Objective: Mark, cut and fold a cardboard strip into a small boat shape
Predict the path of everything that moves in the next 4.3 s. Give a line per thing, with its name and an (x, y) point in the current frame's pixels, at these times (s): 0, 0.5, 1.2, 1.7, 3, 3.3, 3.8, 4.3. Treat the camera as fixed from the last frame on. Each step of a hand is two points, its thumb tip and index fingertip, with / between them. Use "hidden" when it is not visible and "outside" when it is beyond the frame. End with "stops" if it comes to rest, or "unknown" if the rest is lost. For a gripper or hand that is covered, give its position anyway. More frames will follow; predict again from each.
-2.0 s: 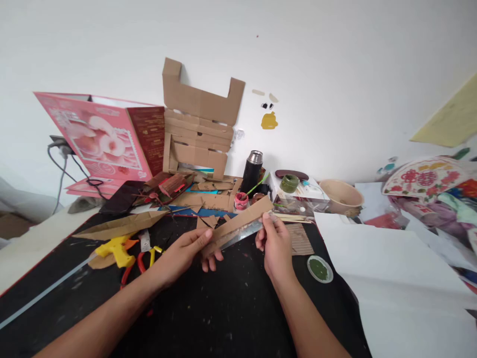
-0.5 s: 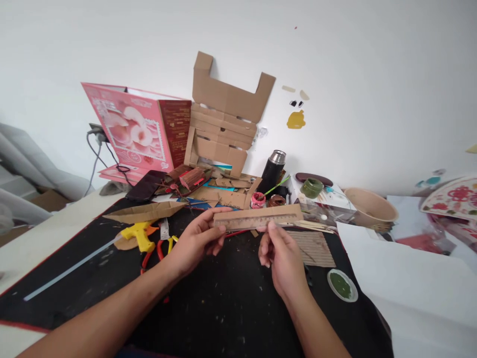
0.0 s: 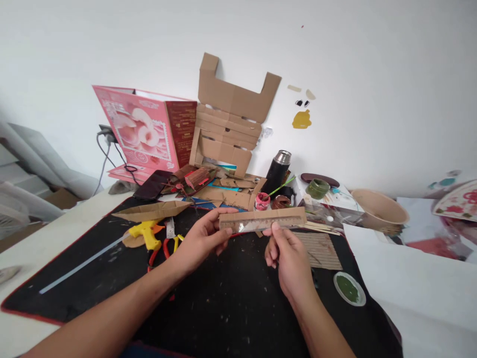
brown cardboard strip: (262, 217) (262, 216) (264, 218) (264, 218) (265, 218) (265, 222) (244, 237) (233, 221)
clear plastic ruler: (260, 225) (260, 224) (261, 224) (262, 224) (262, 225) (262, 228) (244, 249) (251, 241)
left hand: (237, 228)/(237, 212) (237, 229)/(240, 214) (237, 230)/(242, 214) (236, 230)/(241, 214) (237, 229)/(239, 215) (237, 232)/(240, 218) (242, 247)/(241, 254) (238, 231)/(234, 234)
right hand: (274, 220)/(264, 235) (274, 220)/(265, 234) (277, 218)/(266, 235) (276, 219)/(265, 235) (276, 220)/(262, 238) (277, 220)/(261, 239) (254, 229)/(254, 254) (266, 221)/(258, 234)

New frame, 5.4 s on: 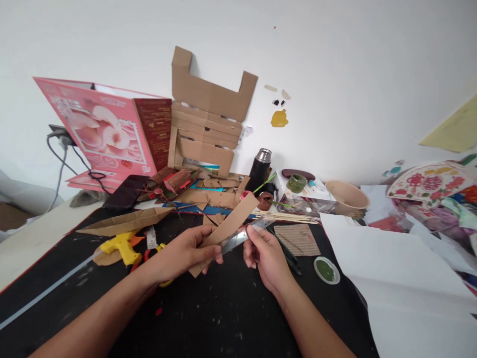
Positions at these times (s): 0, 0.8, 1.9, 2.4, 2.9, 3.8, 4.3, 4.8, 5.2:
brown cardboard strip: (225, 230) (196, 208) (201, 219) (210, 218) (213, 214) (222, 223) (230, 227) (229, 226) (220, 214)
clear plastic ruler: (238, 238) (234, 239) (231, 244) (239, 236) (242, 232) (233, 228) (238, 232) (240, 228) (228, 219)
left hand: (229, 249)/(222, 249) (209, 218)/(205, 215) (223, 230)/(223, 233) (208, 221)/(207, 207) (210, 218)/(203, 201) (217, 223)/(214, 209) (226, 234)/(223, 214) (220, 228)/(216, 213) (205, 218)/(201, 203)
right hand: (249, 223)/(243, 239) (258, 219)/(249, 231) (245, 227)/(233, 237) (255, 218)/(248, 233) (265, 215)/(256, 226) (251, 221)/(242, 243) (252, 221)/(241, 252) (256, 219)/(249, 248) (266, 216)/(259, 234)

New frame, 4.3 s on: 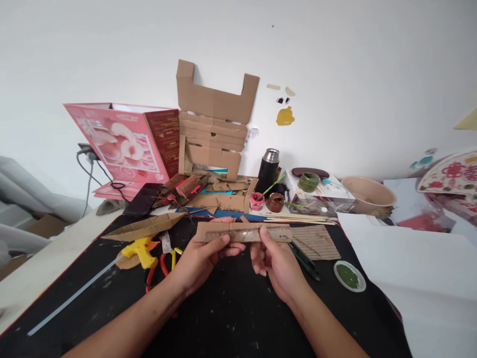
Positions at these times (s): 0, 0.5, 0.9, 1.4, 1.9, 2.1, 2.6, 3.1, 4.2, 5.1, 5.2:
brown cardboard strip: (240, 231) (238, 229) (228, 217) (233, 223) (235, 226) stops
clear plastic ruler: (248, 236) (249, 231) (237, 222) (233, 228) stops
left hand: (235, 238)/(232, 218) (229, 232)/(225, 217) (214, 222)/(210, 207) (217, 227)/(218, 212) (218, 231)/(222, 216) (218, 230)/(222, 216) (216, 224)/(223, 215) (217, 225)/(227, 208) (215, 223)/(228, 210) stops
right hand: (261, 223)/(252, 256) (265, 222)/(261, 252) (275, 218)/(270, 237) (268, 221)/(274, 241) (270, 217)/(279, 242) (273, 217)/(278, 243) (273, 217)/(280, 244) (272, 217)/(280, 244) (270, 219)/(278, 242) stops

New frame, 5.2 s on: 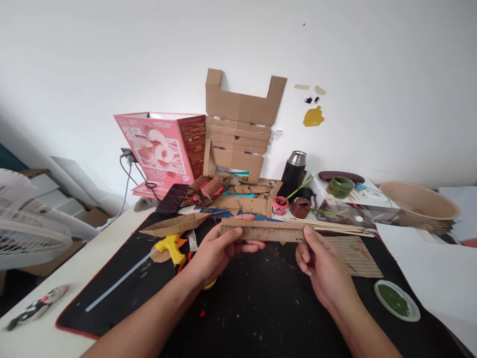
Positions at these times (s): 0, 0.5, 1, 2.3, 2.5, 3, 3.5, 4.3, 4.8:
brown cardboard strip: (265, 230) (265, 229) (264, 230) (263, 229) (263, 229) (262, 228) (257, 220) (255, 217) (252, 214)
clear plastic ruler: (263, 235) (263, 234) (263, 234) (262, 234) (261, 234) (261, 234) (255, 225) (252, 222) (249, 219)
left hand: (245, 227)/(254, 217) (246, 227)/(253, 212) (247, 227)/(253, 211) (244, 227)/(248, 212) (244, 227)/(249, 212) (245, 226)/(249, 218) (236, 217)/(239, 210) (233, 217)/(237, 213) (230, 214)/(235, 204)
right hand: (303, 223)/(307, 249) (302, 225)/(306, 250) (311, 223)/(306, 250) (303, 224)/(307, 248) (303, 225)/(306, 249) (302, 225)/(305, 249) (313, 221)/(297, 240) (271, 246)/(264, 243) (272, 249)/(268, 249)

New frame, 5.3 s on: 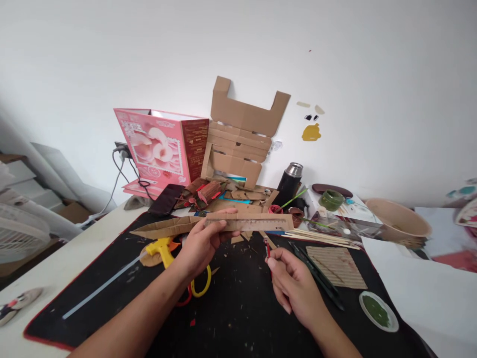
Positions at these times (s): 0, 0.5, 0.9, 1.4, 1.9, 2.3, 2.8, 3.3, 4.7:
brown cardboard strip: (250, 221) (253, 226) (257, 231) (260, 237) (269, 256) (271, 258) stops
clear plastic ruler: (247, 225) (251, 230) (255, 234) (257, 242) (267, 262) (269, 264) stops
red pencil: (268, 255) (262, 276) (274, 275) (298, 272) (320, 277) (317, 276) stops
left hand: (229, 219)/(233, 212) (235, 224)/(238, 212) (240, 228)/(242, 220) (246, 234)/(247, 227) (260, 253)/(262, 244) (264, 256)/(267, 247) (264, 258)/(267, 246) (263, 257)/(267, 247) (259, 256)/(265, 249)
right hand: (269, 254)/(266, 266) (251, 267)/(259, 283) (255, 272)/(261, 284) (269, 263)/(259, 276) (288, 252)/(274, 263) stops

